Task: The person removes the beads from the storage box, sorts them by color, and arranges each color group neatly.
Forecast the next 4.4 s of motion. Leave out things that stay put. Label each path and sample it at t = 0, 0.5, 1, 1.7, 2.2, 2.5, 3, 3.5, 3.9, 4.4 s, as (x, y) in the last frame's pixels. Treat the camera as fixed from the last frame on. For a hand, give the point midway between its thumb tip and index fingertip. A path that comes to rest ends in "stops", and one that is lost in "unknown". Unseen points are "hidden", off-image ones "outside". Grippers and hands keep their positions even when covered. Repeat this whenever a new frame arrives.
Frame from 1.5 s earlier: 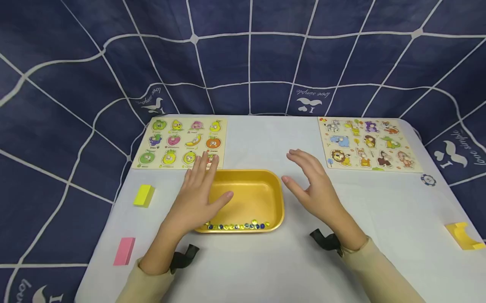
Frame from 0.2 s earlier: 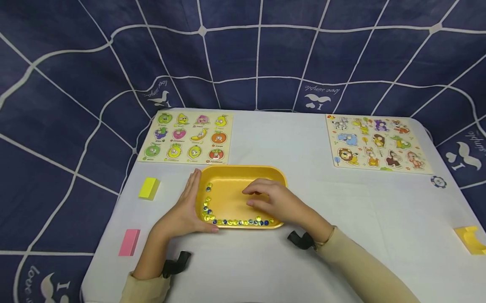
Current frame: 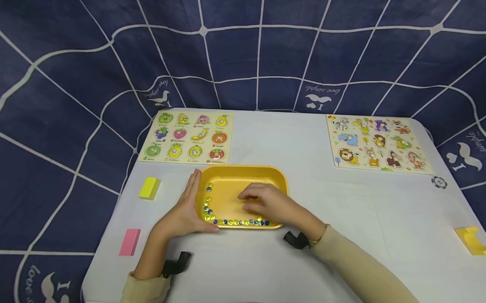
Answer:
blue glass bead: (241, 222) (241, 222) (240, 222) (238, 218) (253, 187) (272, 176) (293, 170) (301, 168) stops
right hand: (238, 207) (234, 219) (235, 227) (235, 223) (250, 191) (269, 180) (293, 173) (301, 170) stops

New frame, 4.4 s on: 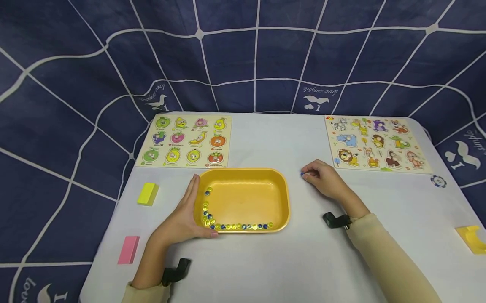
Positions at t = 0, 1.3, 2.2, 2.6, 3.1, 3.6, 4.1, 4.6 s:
right hand: (301, 175) (280, 187) (250, 216) (245, 222) (241, 229) (245, 233) (247, 233) (247, 228)

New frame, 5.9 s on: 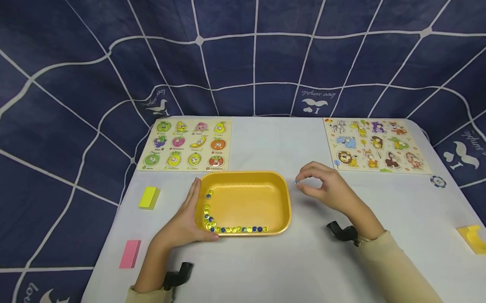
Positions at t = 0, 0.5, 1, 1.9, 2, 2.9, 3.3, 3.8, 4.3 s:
blue glass bead: (297, 180) (312, 177) (315, 177) (315, 176) (314, 176) hidden hidden (314, 177) (314, 177)
right hand: (296, 186) (311, 181) (315, 180) (316, 177) (316, 176) (302, 178) (289, 185) (275, 198) (260, 207)

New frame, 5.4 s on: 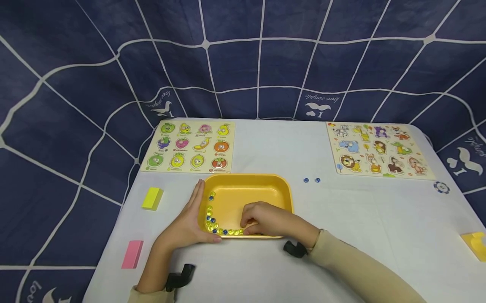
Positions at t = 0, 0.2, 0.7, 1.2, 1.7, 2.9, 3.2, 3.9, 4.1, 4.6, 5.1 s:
blue glass bead: (245, 231) hidden hidden hidden (255, 201) (324, 176) (326, 178) stops
right hand: (239, 236) (240, 236) (243, 237) (243, 235) (253, 207) (325, 180) (327, 182) (329, 183) (329, 183) (321, 178) (281, 193)

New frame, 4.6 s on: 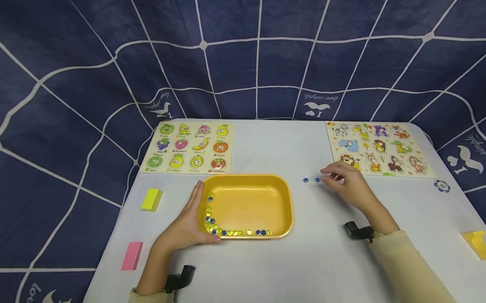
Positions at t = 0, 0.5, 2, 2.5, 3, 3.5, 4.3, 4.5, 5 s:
yellow glass bead: (240, 233) (240, 233) (240, 233) (239, 231) (248, 214) (271, 194) (306, 185) (309, 187) (309, 195)
right hand: (321, 177) (280, 194) (237, 238) (236, 235) (246, 220) (270, 200) (305, 190) (308, 192) (309, 199)

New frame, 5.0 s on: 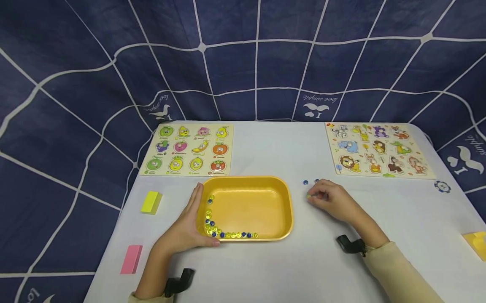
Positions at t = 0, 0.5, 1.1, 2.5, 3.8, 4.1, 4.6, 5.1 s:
yellow glass bead: (238, 235) (238, 235) (238, 235) (238, 235) (237, 235) (237, 234) (244, 217) (277, 192)
right hand: (308, 200) (307, 202) (307, 201) (243, 220) (235, 241) (234, 237) (241, 223) (276, 195)

